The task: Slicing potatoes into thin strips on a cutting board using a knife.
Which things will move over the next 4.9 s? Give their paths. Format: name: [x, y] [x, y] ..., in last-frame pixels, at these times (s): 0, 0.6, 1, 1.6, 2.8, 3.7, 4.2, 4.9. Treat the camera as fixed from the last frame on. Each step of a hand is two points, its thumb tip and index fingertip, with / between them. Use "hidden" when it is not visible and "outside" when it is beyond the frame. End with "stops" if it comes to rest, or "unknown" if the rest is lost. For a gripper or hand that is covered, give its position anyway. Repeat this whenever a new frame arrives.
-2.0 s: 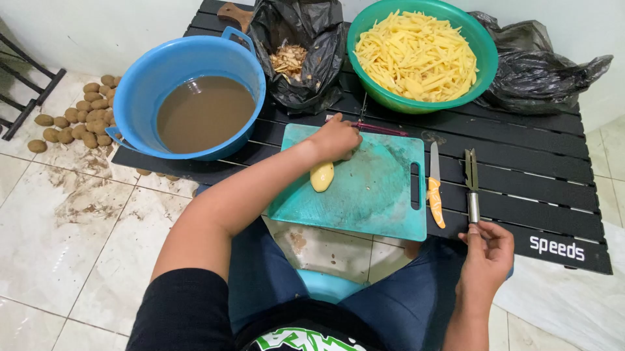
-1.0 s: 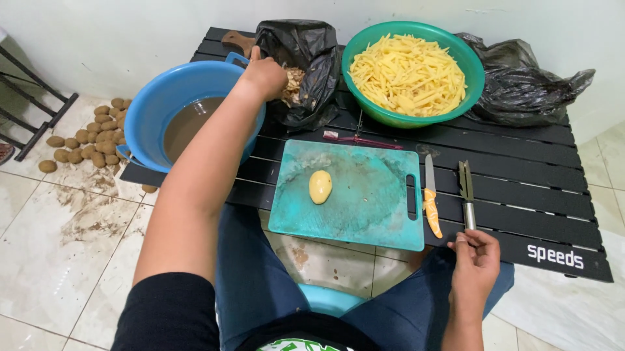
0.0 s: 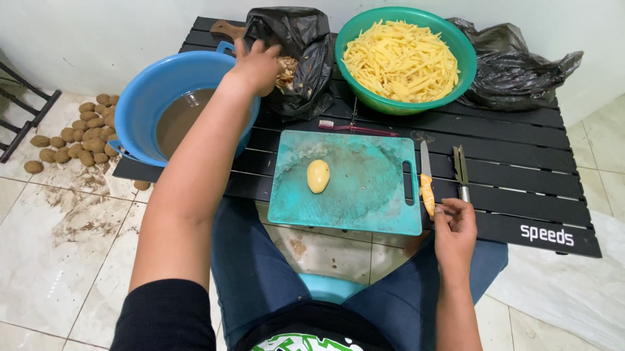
peeled potato: [317, 175] [317, 175] [319, 179] [330, 183] stops
orange-handled knife: [426, 180] [424, 180] [427, 178] [406, 173] [344, 175] [369, 199] [339, 170] [338, 169]
left hand: [253, 75]/[280, 74] [329, 167]/[331, 148] [317, 197]/[325, 163] [331, 205]/[329, 167] [339, 200]/[328, 169] stops
right hand: [439, 209]/[444, 202] [431, 201]/[438, 188] [425, 199]/[435, 188] [413, 194]/[423, 178] [356, 182]/[348, 175] [378, 213]/[374, 200] [351, 186]/[345, 177] [348, 187]/[344, 179]

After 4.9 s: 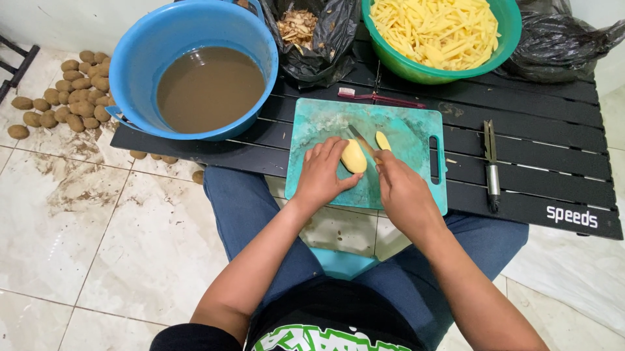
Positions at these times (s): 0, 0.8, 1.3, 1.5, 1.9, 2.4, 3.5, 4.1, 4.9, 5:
orange-handled knife: [367, 146] [359, 144] [368, 155] [373, 168] [401, 192] [365, 154] [365, 160] [382, 190] [382, 185] [382, 184]
right hand: [378, 167]/[372, 157] [374, 160]/[366, 159] [381, 167]/[370, 158] [388, 184]/[379, 175] [413, 209]/[404, 193] [377, 176]/[369, 162] [378, 178]/[370, 166] [405, 218]/[393, 197] [395, 210]/[392, 189] [395, 211]/[393, 189]

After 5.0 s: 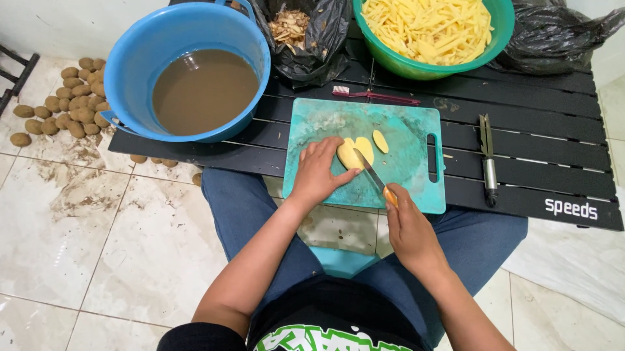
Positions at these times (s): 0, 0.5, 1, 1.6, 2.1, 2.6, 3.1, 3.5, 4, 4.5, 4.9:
orange-handled knife: [377, 180] [368, 172] [367, 166] [390, 192] [381, 173] [382, 162] [364, 162] [360, 157] [367, 167] stops
left hand: [359, 175]/[343, 145] [359, 176]/[344, 144] [360, 175]/[345, 145] [349, 180]/[339, 147] [349, 180]/[342, 144] [353, 178]/[342, 144] [358, 176]/[341, 146] [352, 168]/[336, 138] [408, 108]/[404, 86] [413, 136]/[404, 120] [407, 107]/[409, 96]
right hand: [390, 207]/[388, 185] [377, 194]/[374, 174] [379, 188]/[373, 173] [404, 213]/[398, 197] [394, 195]/[389, 176] [393, 184]/[389, 165] [376, 184]/[369, 164] [374, 185]/[368, 169] [370, 186]/[376, 188] stops

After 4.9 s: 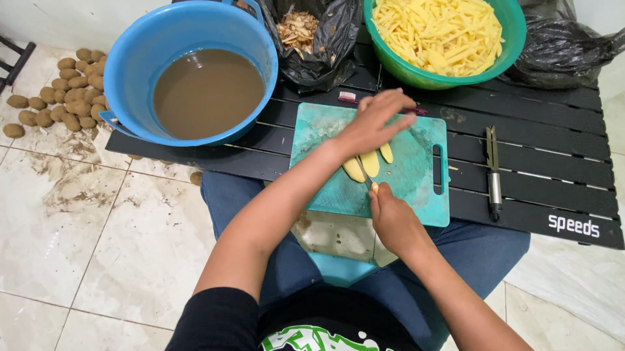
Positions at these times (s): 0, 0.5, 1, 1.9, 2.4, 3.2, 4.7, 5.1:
peeled potato: [353, 169] [353, 169] [355, 171] [353, 168] [351, 169] [331, 161] [331, 173] [330, 172]
orange-handled knife: [369, 178] [365, 174] [367, 180] [378, 202] [386, 197] [373, 195] [346, 185] [345, 186]
left hand: [416, 118]/[417, 105] [386, 116]/[387, 103] [359, 186]/[359, 168] [357, 189]/[363, 135] [357, 185]/[343, 153] [341, 165]/[327, 164] [334, 179]/[328, 172] [333, 178]/[325, 173]
right hand: [372, 193]/[377, 202] [370, 193]/[375, 197] [369, 196]/[375, 198] [383, 223]/[388, 226] [391, 217]/[395, 224] [379, 217]/[386, 226] [354, 208]/[358, 207] [354, 206]/[359, 207]

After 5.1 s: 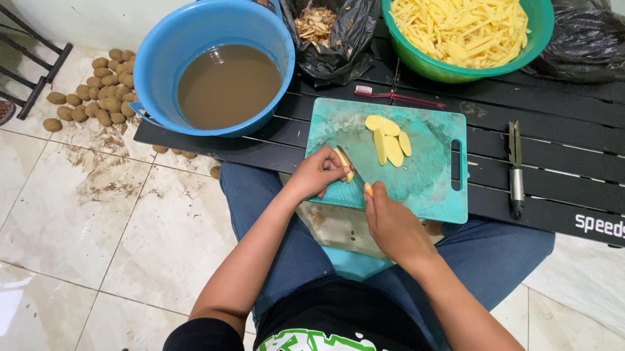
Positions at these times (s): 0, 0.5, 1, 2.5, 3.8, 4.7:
orange-handled knife: [358, 178] [361, 176] [357, 173] [358, 177] [351, 174] [372, 210]
right hand: [366, 198]/[372, 200] [368, 195]/[374, 200] [364, 190]/[368, 199] [365, 196]/[370, 208] [355, 187]/[363, 197] [379, 233]/[388, 244]

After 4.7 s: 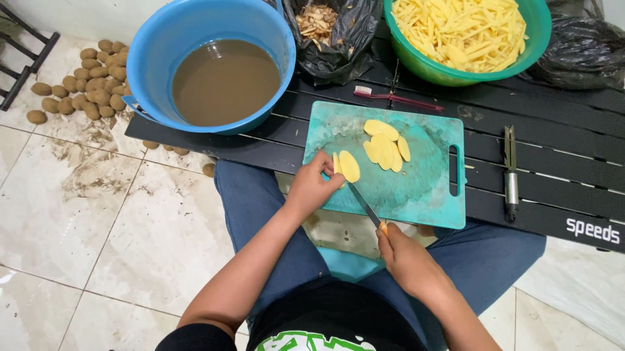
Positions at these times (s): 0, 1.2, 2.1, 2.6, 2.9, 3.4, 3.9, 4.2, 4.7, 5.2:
peeled potato: [336, 166] [358, 163] [363, 157] stops
orange-handled knife: [370, 212] [417, 171] [378, 151] [380, 158] [396, 181] [371, 149] [391, 181] [393, 171] [377, 159] [406, 181]
left hand: [340, 178]/[331, 174] [365, 167]/[357, 150] [368, 176]/[355, 154] [367, 175]/[356, 153] [367, 175]/[355, 153] stops
right hand: [377, 235]/[385, 246] [424, 190]/[418, 207] [390, 166]/[386, 159] [396, 179]/[388, 171] [420, 206]/[410, 193] [387, 164]/[382, 160] [413, 208]/[402, 193] [413, 194]/[408, 187] [393, 174]/[387, 167] [422, 193]/[414, 182]

